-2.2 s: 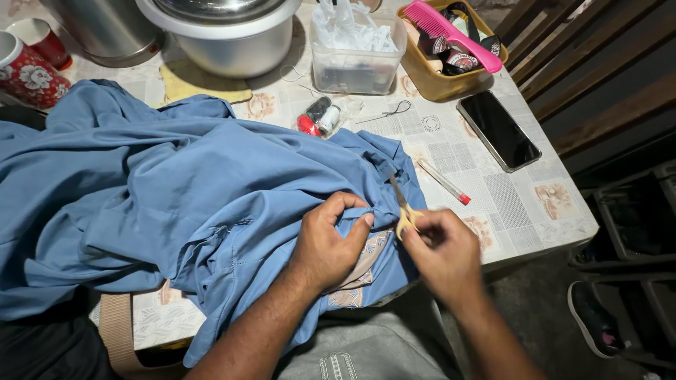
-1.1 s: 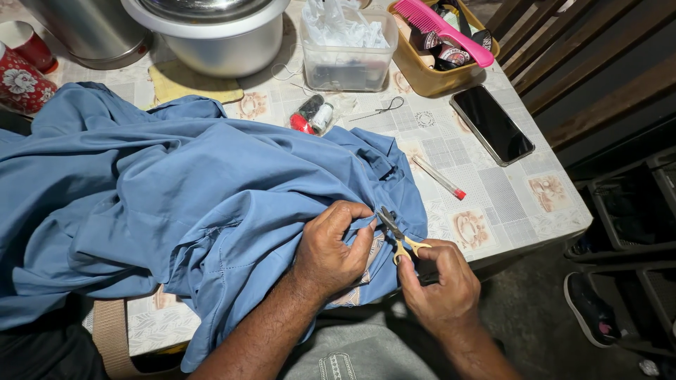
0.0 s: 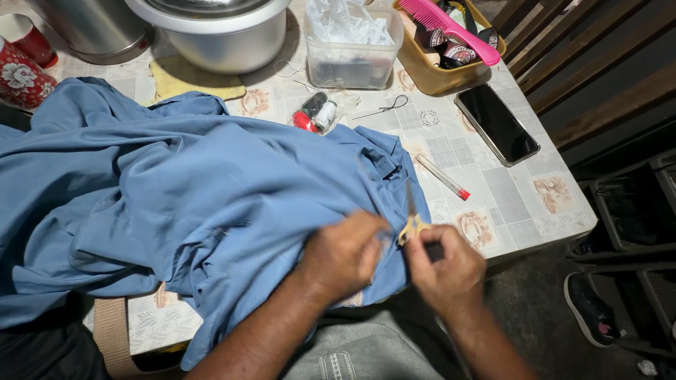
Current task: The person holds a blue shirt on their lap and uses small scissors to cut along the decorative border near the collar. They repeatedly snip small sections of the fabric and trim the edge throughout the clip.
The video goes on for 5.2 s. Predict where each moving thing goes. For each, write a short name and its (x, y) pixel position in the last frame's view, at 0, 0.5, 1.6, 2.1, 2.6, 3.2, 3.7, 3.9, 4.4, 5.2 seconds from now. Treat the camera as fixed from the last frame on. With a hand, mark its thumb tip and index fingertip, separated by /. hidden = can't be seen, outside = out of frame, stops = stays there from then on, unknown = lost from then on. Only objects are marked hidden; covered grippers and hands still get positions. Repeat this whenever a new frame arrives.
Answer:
blue shirt: (214, 198) (218, 201) (218, 201) (215, 198) (202, 211) stops
small yellow-handled scissors: (412, 216) (401, 202) (408, 247) (419, 223) (388, 159) (399, 179) (399, 233) (394, 234) (394, 234) (387, 170)
left hand: (376, 236)/(384, 226) (373, 223)/(370, 219) (374, 230)/(372, 223) (383, 254)/(391, 242) (329, 194)/(327, 189) (351, 217)/(348, 213) (358, 221)/(355, 220) (358, 222)/(356, 219) (363, 226)/(362, 222) (338, 224)/(334, 223)
right hand: (412, 236)/(425, 234) (397, 228)/(400, 228) (416, 271)/(434, 266) (422, 235)/(437, 234) (390, 189)/(392, 194) (400, 205)/(400, 203) (411, 256)/(428, 246) (405, 256)/(422, 249) (405, 255)/(421, 250) (387, 196)/(390, 196)

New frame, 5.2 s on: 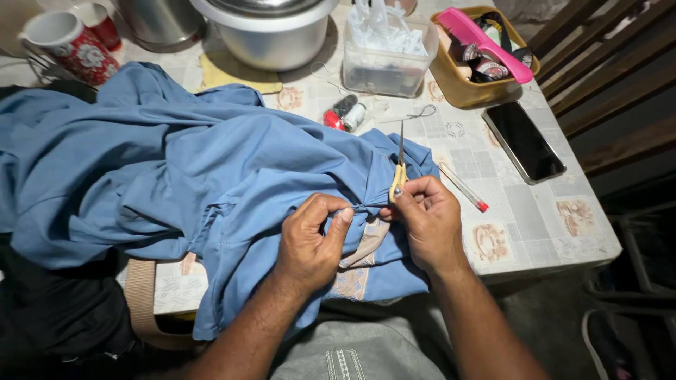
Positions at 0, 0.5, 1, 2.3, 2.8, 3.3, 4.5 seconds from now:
blue shirt: (227, 185) (224, 183) (227, 183) (211, 186) (221, 179) (221, 179) (211, 184)
small yellow-handled scissors: (400, 167) (416, 212) (402, 223) (391, 151) (406, 205) (395, 219) (393, 186)
left hand: (349, 211)/(345, 210) (352, 208)/(353, 202) (361, 212)/(360, 205) (323, 212)/(306, 181) (364, 202)/(360, 192) (364, 206)/(360, 203) (341, 208)/(337, 204)
right hand: (398, 192)/(401, 192) (422, 236)/(437, 227) (412, 247)/(429, 239) (391, 176)/(392, 176) (412, 227)/(426, 218) (403, 244)/(423, 236) (398, 212)/(403, 206)

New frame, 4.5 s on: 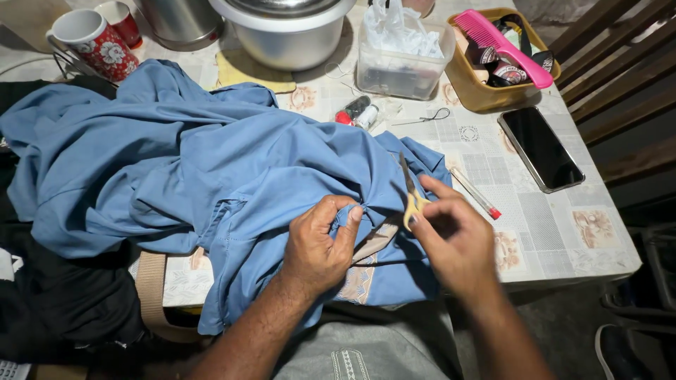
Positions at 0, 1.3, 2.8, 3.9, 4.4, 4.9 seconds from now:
small yellow-handled scissors: (411, 192) (403, 206) (395, 236) (415, 183) (402, 235) (401, 234)
left hand: (358, 211)/(354, 207) (362, 226)/(360, 221) (365, 226)/(361, 222) (368, 214)/(365, 210) (373, 216)/(368, 213) (374, 223)/(370, 220)
right hand: (414, 218)/(420, 213) (411, 225)/(412, 222) (407, 261)/(424, 251) (417, 205)/(414, 204) (412, 261)/(430, 252) (412, 258)/(430, 251)

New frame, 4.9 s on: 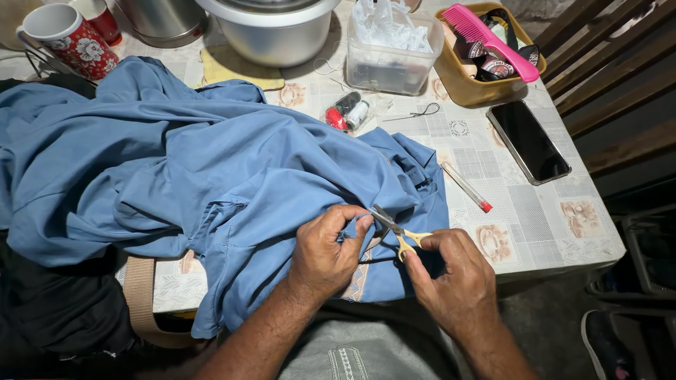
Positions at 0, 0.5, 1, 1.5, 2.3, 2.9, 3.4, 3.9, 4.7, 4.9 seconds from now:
small yellow-handled scissors: (397, 229) (398, 194) (399, 116) (407, 172) (390, 223) (406, 211) (394, 175) (396, 232) (390, 219) (379, 213)
left hand: (370, 219)/(366, 217) (361, 232)/(361, 226) (305, 163)/(304, 159) (354, 214)/(352, 212) (359, 216)/(354, 211) (366, 225)/(359, 219) (346, 212)/(345, 208) (353, 220)/(347, 211) (368, 232)/(365, 219) (357, 218)/(352, 207)
right hand: (408, 253)/(426, 245) (397, 221)/(403, 217) (398, 147)/(403, 149) (406, 196)/(405, 195) (402, 247)/(421, 238) (413, 219)/(422, 218) (393, 199)/(396, 197) (407, 257)/(426, 243) (402, 239)/(417, 232) (391, 232)/(407, 222)

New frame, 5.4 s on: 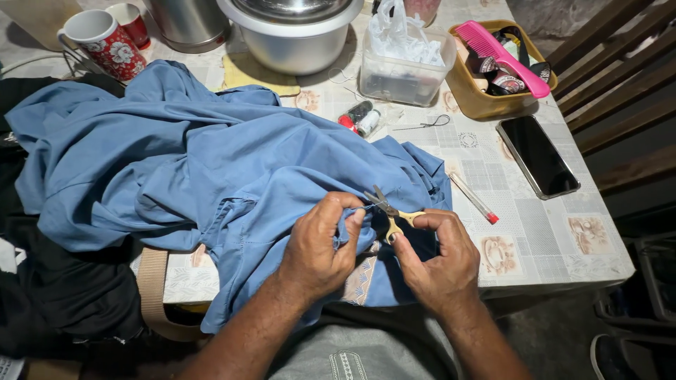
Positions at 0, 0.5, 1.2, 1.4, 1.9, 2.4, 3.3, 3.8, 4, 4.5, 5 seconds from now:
small yellow-handled scissors: (392, 212) (394, 210) (392, 195) (407, 171) (413, 186) (401, 225) (398, 210) (401, 228) (400, 227) (392, 213) (425, 203)
left hand: (362, 216)/(360, 208) (361, 215)/(358, 206) (349, 210)/(346, 205) (343, 201)/(344, 198) (362, 204)/(349, 197) (371, 218)/(361, 203) (376, 227)/(369, 209) (367, 226)/(361, 215) (372, 229)/(364, 215) (371, 229)/(361, 213) (353, 218)/(349, 212)
right hand: (399, 236)/(417, 225) (408, 224)/(426, 215) (394, 211)/(399, 205) (405, 189)/(409, 188) (410, 208)/(411, 204) (411, 252)/(434, 241) (403, 235)/(427, 226) (409, 250)/(433, 240) (407, 245)/(432, 238) (400, 229)/(413, 222) (430, 216)/(440, 215)

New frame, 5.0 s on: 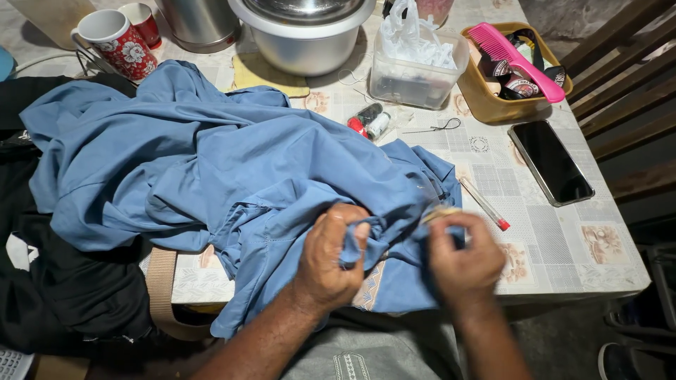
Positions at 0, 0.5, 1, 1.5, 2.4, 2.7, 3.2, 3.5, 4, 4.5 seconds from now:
blue shirt: (245, 182) (250, 179) (264, 175) (248, 176) (252, 176) (254, 177) (253, 185) stops
small yellow-handled scissors: (434, 209) (387, 174) (460, 30) (407, 184) (375, 203) (390, 197) (401, 164) (404, 170) (400, 220) (396, 217)
left hand: (362, 224)/(359, 219) (343, 196)/(338, 190) (347, 54)/(322, 12) (345, 194)/(340, 186) (366, 219)/(351, 195) (358, 218)/(347, 193) (343, 205)/(340, 194) (357, 212)/(352, 201) (359, 210)/(352, 200) (376, 241)/(366, 206)
right hand: (439, 222)/(449, 221) (389, 191)/(397, 186) (464, 63)/(471, 58) (413, 210)/(420, 202) (391, 228)/(409, 215) (406, 219)/(414, 214) (393, 194)/(394, 192) (400, 195)/(398, 195) (413, 249)/(437, 236) (408, 242)/(432, 232)

